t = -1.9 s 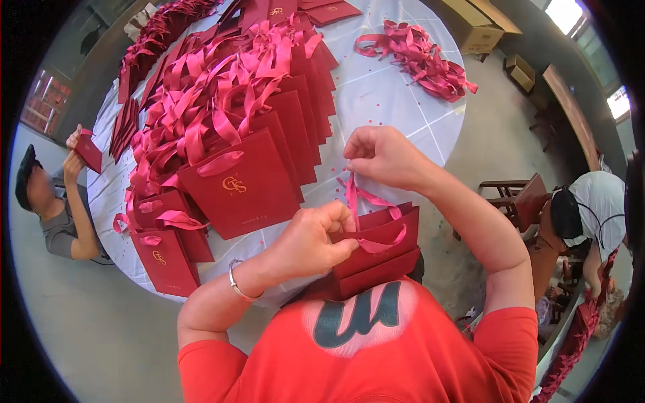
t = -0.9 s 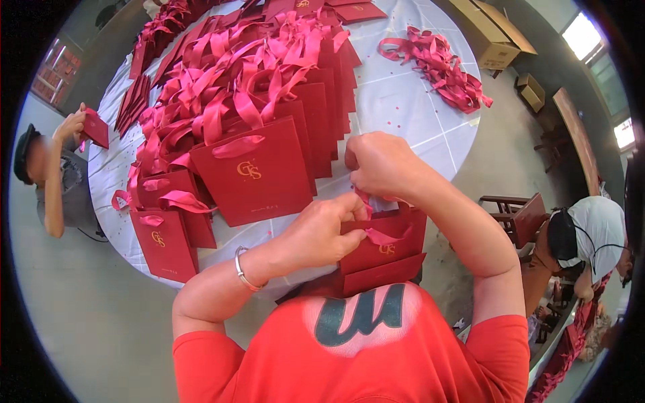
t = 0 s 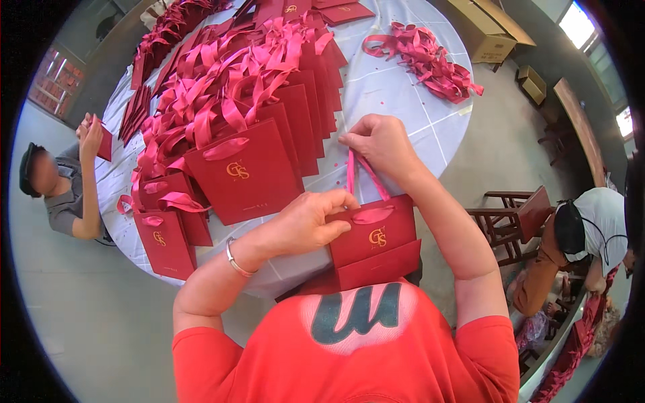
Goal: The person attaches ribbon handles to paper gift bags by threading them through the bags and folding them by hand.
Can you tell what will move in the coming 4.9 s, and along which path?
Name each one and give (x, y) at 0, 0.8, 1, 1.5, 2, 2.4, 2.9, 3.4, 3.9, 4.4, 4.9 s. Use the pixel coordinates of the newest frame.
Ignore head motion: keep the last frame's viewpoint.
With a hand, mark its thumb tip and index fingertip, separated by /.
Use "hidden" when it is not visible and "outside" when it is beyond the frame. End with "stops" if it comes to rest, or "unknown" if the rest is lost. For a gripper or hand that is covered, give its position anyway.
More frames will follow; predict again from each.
red paper gift bag with gold logo: (375, 243) (395, 214) (436, 171) (373, 194) (365, 208) (368, 210) (367, 211) (366, 218) (375, 219) stops
pink satin ribbon handle: (371, 215) (378, 183) (377, 132) (378, 134) (384, 145) stops
pink satin ribbon handle: hidden hidden hidden hidden hidden (430, 77) (417, 94) (425, 129) (433, 150) (413, 120) (436, 126)
pile of loose pink ribbons: (427, 60) (427, 60) (427, 60) (427, 60) (427, 60) (427, 60) (427, 60) (427, 60) (423, 54) (405, 45) (406, 47)
left hand: (346, 227)/(352, 211) (349, 205)/(356, 194) (338, 190)/(345, 175) (330, 184)/(331, 173) (352, 209)/(350, 183) (354, 209)/(354, 184) (355, 207)/(354, 182) (352, 208)/(354, 180) (364, 193)/(356, 173) (365, 196)/(357, 178) (370, 195)/(359, 180)
right hand: (345, 137)/(354, 134) (430, 230)/(426, 215) (471, 190)/(472, 172) (379, 237)/(363, 227) (367, 247)/(373, 232) (428, 83)/(424, 76) (406, 132)/(405, 119) (374, 189)/(373, 178) (460, 84)/(453, 83) (397, 61)/(398, 64) (453, 77)/(452, 75)

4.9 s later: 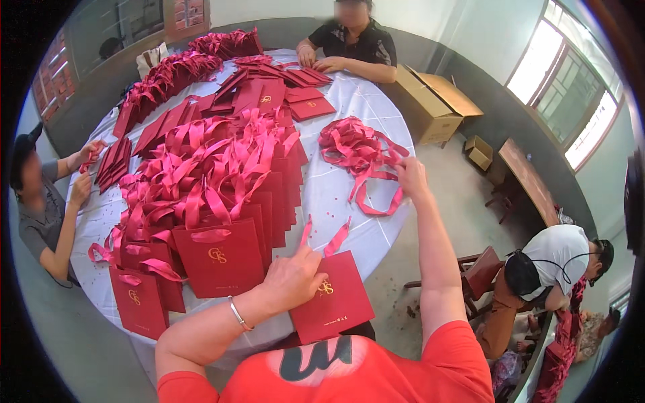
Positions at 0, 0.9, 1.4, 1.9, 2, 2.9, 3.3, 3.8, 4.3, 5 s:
red paper gift bag with gold logo: (330, 297) (327, 299) (329, 296) (325, 301) (322, 303) (317, 310) stops
pink satin ribbon handle: (337, 239) (334, 241) (336, 237) (337, 240) (336, 242) (333, 249) (334, 248) (333, 249) (333, 248) (305, 246)
pink satin ribbon handle: (381, 212) (381, 208) (380, 208) hidden hidden hidden (339, 280) (335, 276) (331, 277) (348, 286)
left hand: (324, 277)/(314, 264) (321, 279)/(314, 263) (323, 275)/(322, 259) (324, 268)/(326, 250) (321, 270)/(322, 263) (322, 275)/(326, 278) (319, 274)/(324, 277) stops
right hand: (397, 166)/(397, 165) (392, 154)/(393, 154) (409, 159)/(407, 150) (345, 296)/(346, 291) (340, 299)/(341, 294) (335, 305)/(339, 299) (344, 286)/(346, 279) (341, 280)/(342, 277) (339, 286)/(338, 279) (335, 261)/(343, 262)

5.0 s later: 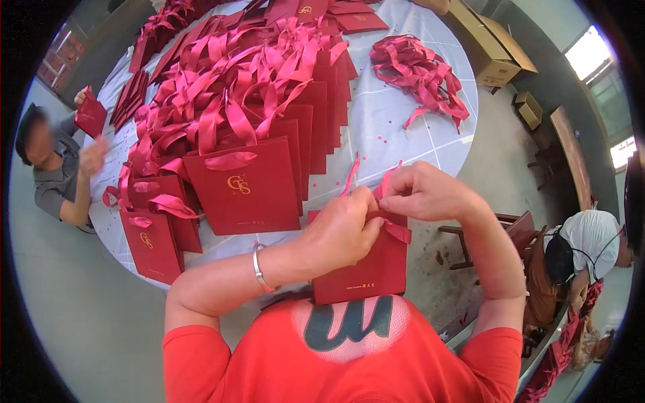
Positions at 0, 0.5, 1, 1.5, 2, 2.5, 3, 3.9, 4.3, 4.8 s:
red paper gift bag with gold logo: (360, 260) (364, 264) (365, 261) (360, 259) (360, 260) (360, 259) (360, 256) (370, 253) stops
pink satin ribbon handle: (352, 176) (352, 184) (357, 177) (388, 179) (388, 181) (389, 179) (390, 178) (392, 177) stops
pink satin ribbon handle: (397, 232) (397, 240) (400, 233) (397, 228) (411, 231) (435, 230) (424, 238) (390, 207) (396, 209) (391, 213)
left hand: (381, 219)/(368, 212) (387, 228)/(375, 215) (385, 229)/(376, 222) (384, 224)/(377, 220) (383, 221)/(377, 222) (379, 218)/(376, 213) (368, 214)/(366, 202) (348, 211)/(364, 209) (356, 219)/(364, 221) (354, 217)/(360, 222)
right hand: (386, 199)/(395, 201) (384, 227)/(395, 229) (387, 148)/(391, 156) (406, 239)/(414, 225) (424, 248)/(430, 229) (469, 244)/(481, 228) (460, 226)/(484, 203) (393, 214)/(396, 206) (399, 214)/(402, 206) (380, 228)/(384, 221)

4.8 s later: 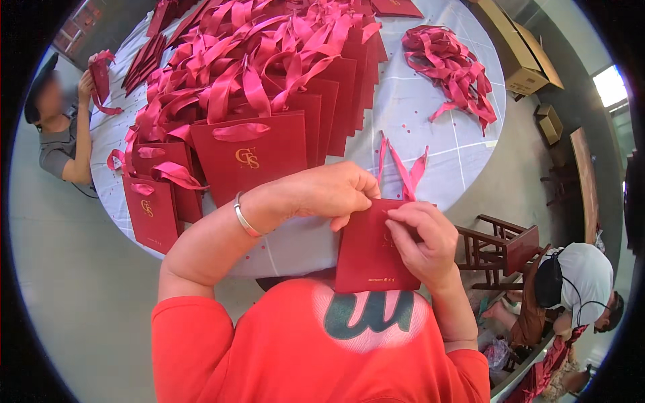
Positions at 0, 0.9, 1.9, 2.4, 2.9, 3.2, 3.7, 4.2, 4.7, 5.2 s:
red paper gift bag with gold logo: (379, 247) (381, 252) (387, 252) (389, 254) (389, 256) (392, 261) (410, 266) (411, 266) (396, 255) (388, 243)
pink satin ribbon handle: (416, 171) (417, 175) (421, 173) (421, 174) (423, 174) (425, 169) (384, 165) (429, 197) (423, 183) (460, 122)
pink satin ribbon handle: (406, 209) (397, 216) (396, 217) (393, 219) (400, 241) (404, 253) (413, 275) (409, 235) (411, 227) (426, 183)
left hand: (367, 206)/(372, 211) (381, 217)/(381, 219) (374, 222)/(372, 207) (366, 218)/(377, 206) (367, 220)/(380, 211) (371, 222)/(381, 217) (376, 228)/(375, 210) (376, 234)/(376, 220) (376, 227)/(359, 207) (388, 152)/(392, 97)
right hand: (393, 221)/(398, 214) (399, 218)/(403, 212) (393, 219)/(399, 214) (392, 222)/(396, 220) (387, 219)/(388, 216) (396, 207)/(398, 207) (386, 219)/(372, 214) (412, 136)/(417, 131) (418, 237)/(415, 223) (433, 171)/(439, 145)

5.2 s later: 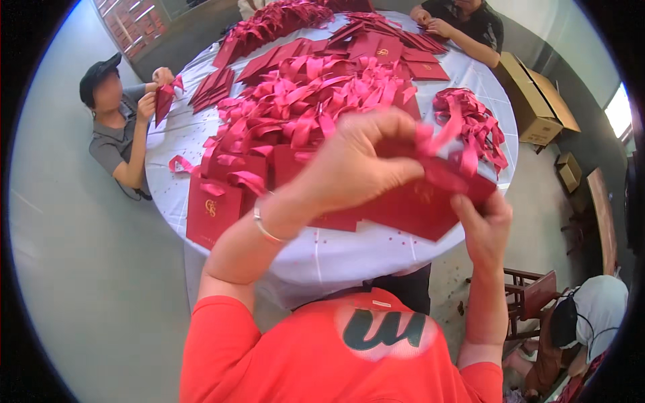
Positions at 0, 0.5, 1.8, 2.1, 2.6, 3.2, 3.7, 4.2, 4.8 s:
red paper gift bag with gold logo: (425, 198) (318, 192) (309, 193) stops
pink satin ribbon handle: (469, 156) (338, 144) (337, 150) (337, 150) (337, 150) (337, 150) hidden hidden hidden
pink satin ribbon handle: (443, 178) (314, 167) stops
red paper gift bag with gold logo: hidden hidden (428, 67) (428, 67) (434, 61) (443, 52) (477, 63) (457, 127) (469, 127)
flat red paper gift bag: hidden hidden hidden hidden hidden hidden (456, 80) (462, 171) (463, 174)
left hand: (422, 175)/(425, 140) (237, 149)/(219, 127) (101, 381)/(204, 369) (75, 281)/(185, 300) (85, 188)/(194, 239) (66, 236)/(175, 266) (66, 218)/(143, 261) (382, 145)/(384, 190) (445, 141)/(439, 162)
right hand: (452, 195)/(457, 177) (339, 187)/(362, 171) (423, 93)/(423, 90) (422, 71)/(422, 74) (432, 63)/(434, 67) (440, 59)/(437, 58) (502, 93)/(494, 90) (488, 134)/(485, 133) (502, 130)/(500, 129)

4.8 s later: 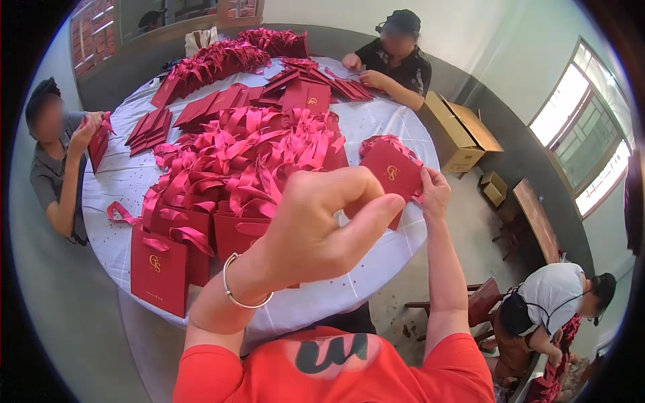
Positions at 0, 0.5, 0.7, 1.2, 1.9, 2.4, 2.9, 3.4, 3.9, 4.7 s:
red paper gift bag with gold logo: (393, 172) (371, 276) (371, 279) (360, 276) (356, 283) (359, 285) (359, 288) (357, 289) (365, 289) (368, 286)
flat red paper gift bag: (388, 214) (375, 194) stops
pink satin ribbon handle: hidden hidden hidden (421, 201) (404, 203) (380, 233) (381, 261) (404, 242) (403, 235) (402, 236)
left hand: (383, 202)/(379, 218) (375, 248)/(372, 238) (375, 254)/(372, 245) (361, 246)/(355, 237) (372, 252)/(359, 248) (378, 244)/(364, 246) (379, 250)/(369, 248) (366, 263)/(366, 255) (374, 271)/(379, 271) (368, 270)/(374, 270)
right hand: (423, 170)/(421, 170) (398, 229)/(395, 228) (392, 233)/(390, 231) (419, 208)/(426, 204) (403, 202)/(403, 198) (383, 235)/(383, 234) (375, 227)/(373, 230) (407, 236)/(404, 227) (388, 277)/(391, 266) (382, 272)/(388, 269)

